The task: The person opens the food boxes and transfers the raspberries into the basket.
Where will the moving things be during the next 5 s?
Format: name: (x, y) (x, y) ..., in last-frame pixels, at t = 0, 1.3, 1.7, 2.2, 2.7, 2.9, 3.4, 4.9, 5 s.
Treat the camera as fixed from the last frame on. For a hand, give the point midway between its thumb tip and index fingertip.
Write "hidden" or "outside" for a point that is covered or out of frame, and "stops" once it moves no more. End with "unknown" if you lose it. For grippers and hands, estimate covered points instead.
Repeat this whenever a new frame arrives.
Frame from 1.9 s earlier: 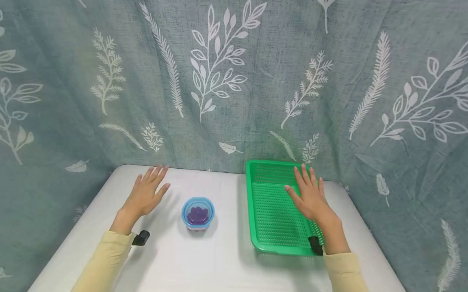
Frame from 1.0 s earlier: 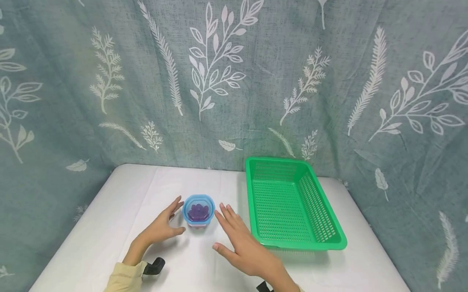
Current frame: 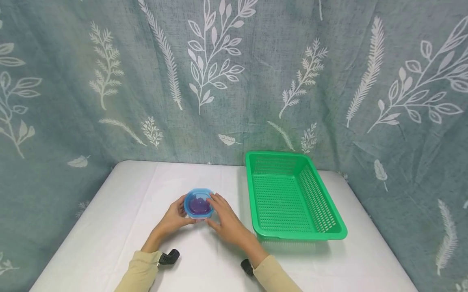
blue plastic lid: (199, 203) (199, 201) (199, 202) (198, 197) (199, 193) (199, 195) (207, 184) (208, 180) (209, 180)
right hand: (213, 207) (211, 205) (211, 204) (209, 201) (210, 198) (212, 197) (219, 184) (223, 176) (223, 176)

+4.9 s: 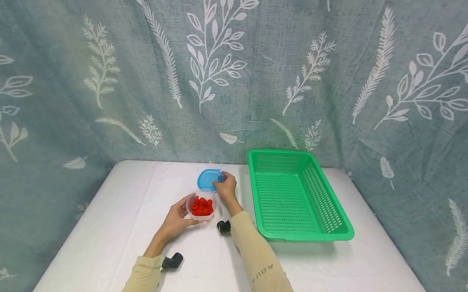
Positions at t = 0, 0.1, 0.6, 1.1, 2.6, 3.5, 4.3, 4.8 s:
right hand: (224, 175) (224, 176) (224, 174) (221, 173) (213, 190) (209, 199) stops

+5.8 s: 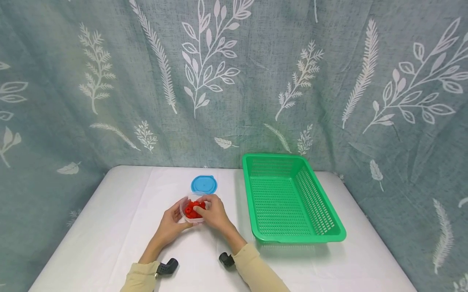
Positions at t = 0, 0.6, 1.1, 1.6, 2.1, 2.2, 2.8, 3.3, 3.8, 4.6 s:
red raspberry: hidden (200, 205) (201, 204) (200, 204) (200, 204) (201, 205) (216, 200) (251, 169) (268, 160) (277, 159)
right hand: (203, 203) (206, 203) (206, 202) (204, 202) (204, 202) (205, 203) (221, 201) (253, 173) (269, 163) (279, 160)

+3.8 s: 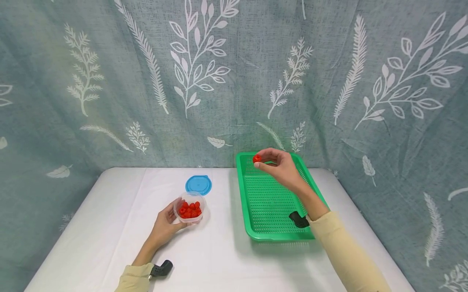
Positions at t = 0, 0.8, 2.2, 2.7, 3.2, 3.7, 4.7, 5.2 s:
red raspberry: (257, 159) (269, 157) (249, 195) stops
right hand: (261, 161) (272, 158) (272, 165) (264, 142) (245, 163) (204, 204) (200, 202) (196, 200)

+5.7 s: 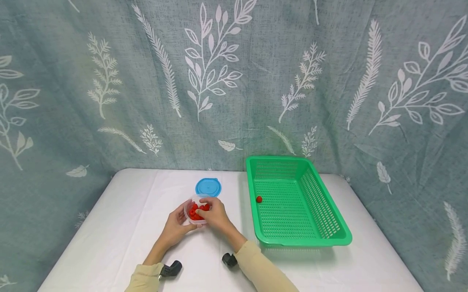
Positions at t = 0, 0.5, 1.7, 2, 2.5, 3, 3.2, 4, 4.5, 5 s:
red raspberry: hidden hidden hidden hidden hidden hidden (195, 204) (198, 200) (201, 196) (200, 195)

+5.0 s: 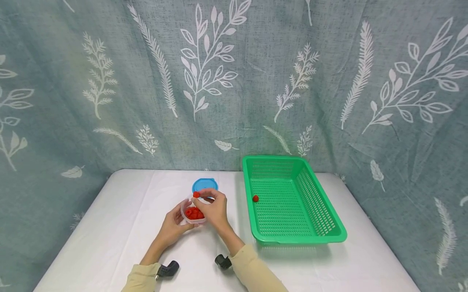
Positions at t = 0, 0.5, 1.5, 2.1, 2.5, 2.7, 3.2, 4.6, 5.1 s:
red raspberry: (196, 195) (193, 195) (211, 183) (245, 156) (262, 152) (266, 153) (273, 160) (272, 175) (269, 186)
right hand: (202, 194) (199, 194) (216, 183) (248, 159) (265, 154) (269, 155) (275, 161) (276, 176) (277, 175)

